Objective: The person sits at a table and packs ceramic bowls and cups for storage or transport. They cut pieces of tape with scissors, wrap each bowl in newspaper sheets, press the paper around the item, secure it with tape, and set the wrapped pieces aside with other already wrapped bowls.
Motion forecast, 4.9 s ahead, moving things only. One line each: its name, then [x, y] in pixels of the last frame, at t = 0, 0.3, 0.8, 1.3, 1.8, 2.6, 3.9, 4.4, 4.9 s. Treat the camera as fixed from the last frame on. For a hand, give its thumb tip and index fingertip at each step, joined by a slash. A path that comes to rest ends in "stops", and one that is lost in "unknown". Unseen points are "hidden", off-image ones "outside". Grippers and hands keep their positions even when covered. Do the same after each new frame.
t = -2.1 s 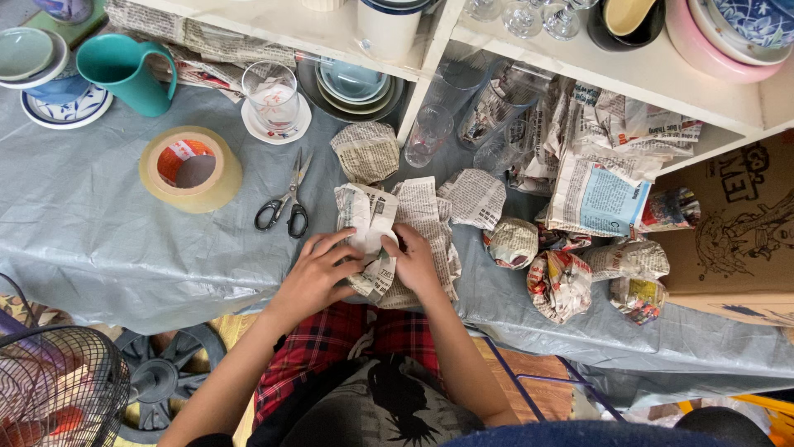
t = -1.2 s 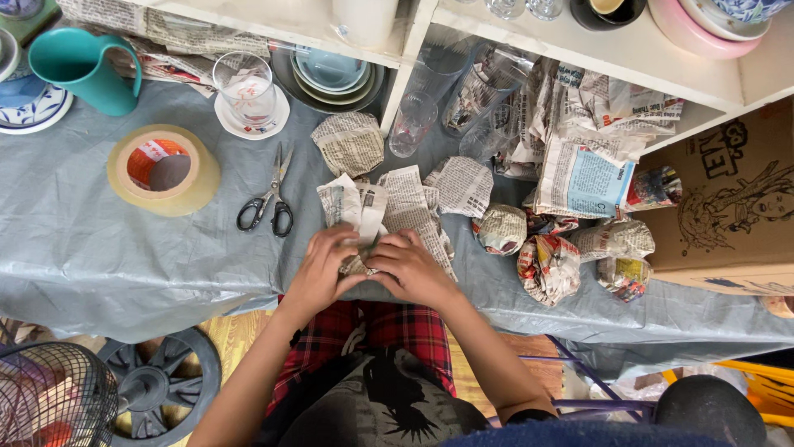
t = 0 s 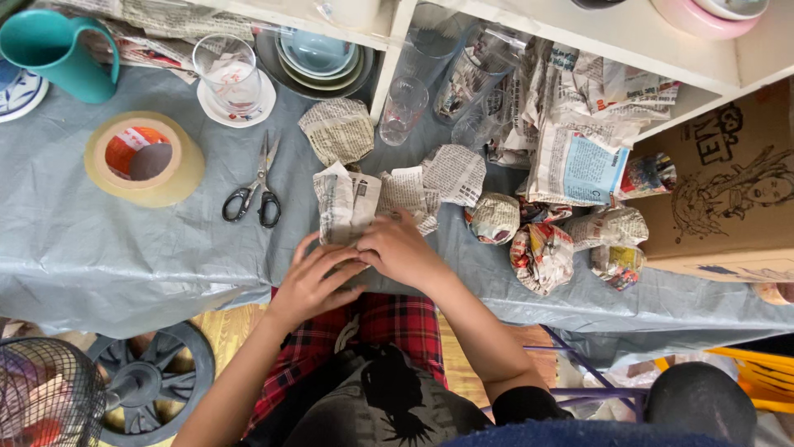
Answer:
left hand: [357, 285]/[357, 267] [356, 268]/[354, 257] [357, 271]/[357, 257] [362, 272]/[360, 262] [366, 273]/[369, 255] [354, 271]/[368, 256] [353, 272]/[365, 259] [365, 276]/[364, 233] [363, 266]/[354, 235]
right hand: [357, 254]/[356, 253] [391, 252]/[393, 247] [382, 235]/[392, 224] [365, 255]/[361, 246] [387, 266]/[369, 230] [370, 272]/[374, 240] [381, 235]/[384, 220] [384, 271]/[374, 244] [377, 256]/[372, 246]

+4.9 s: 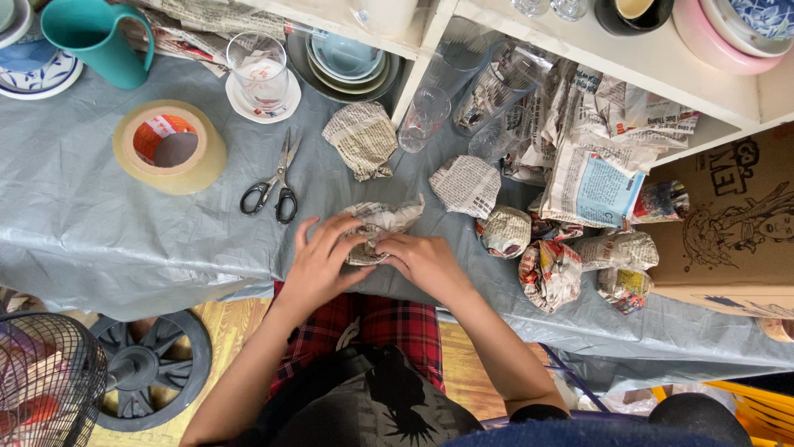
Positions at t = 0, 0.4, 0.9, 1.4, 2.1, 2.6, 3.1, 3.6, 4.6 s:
small bowl in newspaper wrapping: [372, 231] [370, 234] [372, 231] [374, 232] [370, 227] [370, 227] [373, 234] [374, 240] [385, 251]
strip of clear tape: hidden hidden hidden hidden hidden hidden hidden [519, 86] [393, 255]
left hand: [369, 269]/[363, 238] [375, 269]/[373, 245] [362, 265]/[372, 250] [364, 264]/[374, 254] [379, 262]/[377, 247] [379, 272]/[379, 246] [359, 266]/[371, 246] [382, 276]/[376, 257] [385, 285]/[383, 274]
right hand: [384, 260]/[380, 250] [385, 268]/[379, 248] [412, 255]/[410, 232] [397, 270]/[383, 248] [391, 265]/[387, 239] [386, 260]/[386, 238] [440, 232]/[449, 210] [533, 95]/[514, 101] [384, 250]/[391, 266]

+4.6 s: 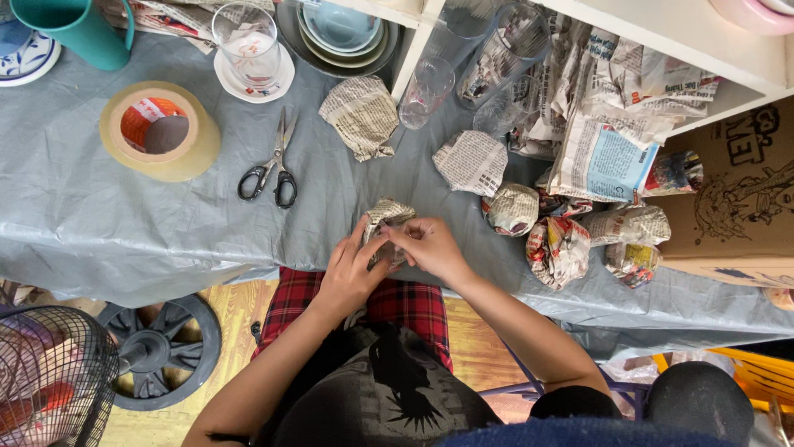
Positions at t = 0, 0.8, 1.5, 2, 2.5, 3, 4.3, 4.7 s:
small bowl in newspaper wrapping: [388, 231] [384, 222] [385, 218] [382, 217] [384, 206] [387, 211] [390, 228] [387, 224]
strip of clear tape: hidden hidden hidden hidden hidden [497, 15] [410, 228] [398, 216]
left hand: [389, 265]/[387, 255] [393, 256]/[381, 245] [374, 252]/[390, 237] [364, 250]/[376, 234] [390, 240]/[358, 186] [401, 238]/[368, 183] [409, 258]/[390, 221] [399, 258]/[386, 233]
right hand: [387, 230]/[395, 246] [381, 229]/[390, 236] [385, 229]/[415, 224] [381, 222]/[402, 195] [399, 192]/[403, 185] [479, 27]/[505, 15] [396, 222]/[409, 224] [384, 213]/[409, 204]

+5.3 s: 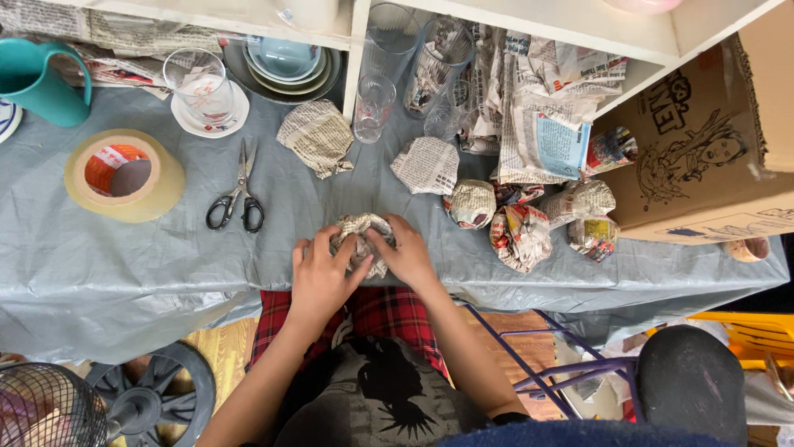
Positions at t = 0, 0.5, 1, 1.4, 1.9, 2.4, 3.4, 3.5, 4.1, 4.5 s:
small bowl in newspaper wrapping: [361, 245] [361, 247] [359, 247] [416, 250] [465, 239] [424, 227] [427, 210] stops
left hand: [368, 260]/[352, 237] [345, 242]/[341, 211] [342, 236]/[345, 215] [391, 239]/[403, 217] [335, 236]/[331, 219] [342, 243]/[338, 227] [354, 242]/[348, 224] [372, 241]/[368, 219] [485, 166]/[495, 130] [512, 151]/[496, 112]
right hand: [369, 233]/[379, 218] [371, 233]/[376, 219] [366, 235]/[368, 219] [407, 248]/[415, 227] [497, 249]/[462, 233] [401, 256]/[419, 229] [541, 122]/[581, 95] [547, 109]/[587, 77] [508, 181]/[519, 148] [554, 185]/[562, 179]

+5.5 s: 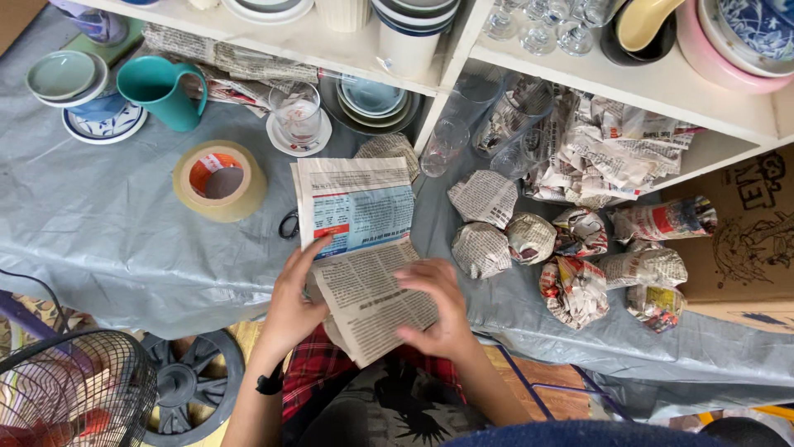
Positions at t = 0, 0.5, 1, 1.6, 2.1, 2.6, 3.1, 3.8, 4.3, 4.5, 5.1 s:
newspaper sheet with blue panel: [366, 255] [367, 261] [398, 258] [407, 253] [410, 253] [410, 253] [410, 253] [420, 242] stops
clear drinking glass: [295, 110] [295, 110] [295, 110] [295, 110] [298, 111] [283, 149] [362, 256] [379, 248] [346, 275] [337, 282] [337, 281]
left hand: [335, 295]/[330, 236] [309, 295]/[260, 228] [316, 270]/[297, 234] [358, 278]/[346, 232] [326, 125]/[276, 80] [309, 168]/[265, 129] [363, 263]/[339, 221] [320, 293]/[310, 258] [299, 282]/[302, 256] [290, 277]/[297, 251] [296, 282]/[301, 256]
right hand: [390, 322]/[404, 276] [480, 276]/[473, 278] [511, 299]/[538, 283] [360, 264]/[359, 230] [356, 283]/[362, 234] [350, 284]/[359, 235] [360, 283]/[375, 232] [366, 266]/[392, 220] [331, 292]/[365, 250] [325, 298]/[361, 260] [331, 292]/[358, 248]

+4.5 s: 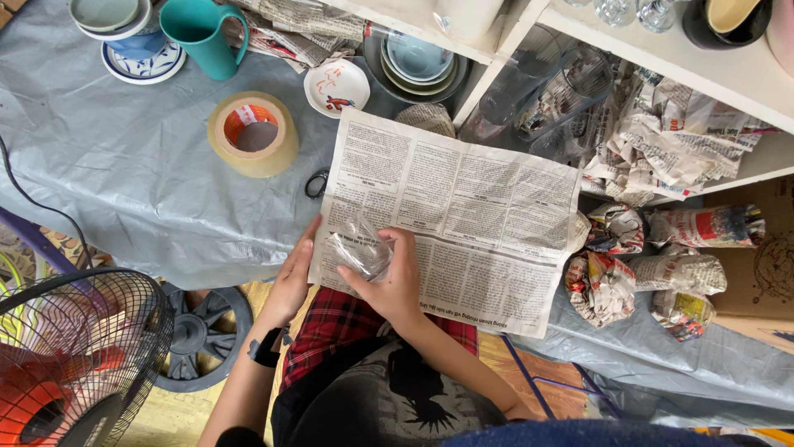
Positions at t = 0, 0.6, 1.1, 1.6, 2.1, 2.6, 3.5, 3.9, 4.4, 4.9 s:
newspaper sheet with blue panel: [447, 222] [448, 220] [451, 221] [435, 220] [432, 209] [438, 213] [411, 191] [413, 202] [425, 207] [421, 201]
clear drinking glass: [361, 250] [360, 249] [376, 242] hidden hidden hidden hidden hidden hidden hidden
left hand: [309, 242]/[317, 218] [316, 246]/[321, 222] [356, 263]/[351, 213] [358, 262]/[386, 219] [376, 295]/[385, 245] [374, 284]/[398, 228] [352, 250]/[339, 199] [369, 283]/[366, 231] [394, 287]/[399, 239] [380, 269]/[383, 224]
right hand: [342, 267]/[381, 232] [348, 261]/[380, 221] [376, 244]/[395, 216] [390, 230]/[387, 225] [383, 292]/[395, 243] [387, 281]/[412, 232] [430, 280]/[448, 271] [488, 224]/[485, 212] [503, 204]/[540, 174] [398, 278]/[395, 227]

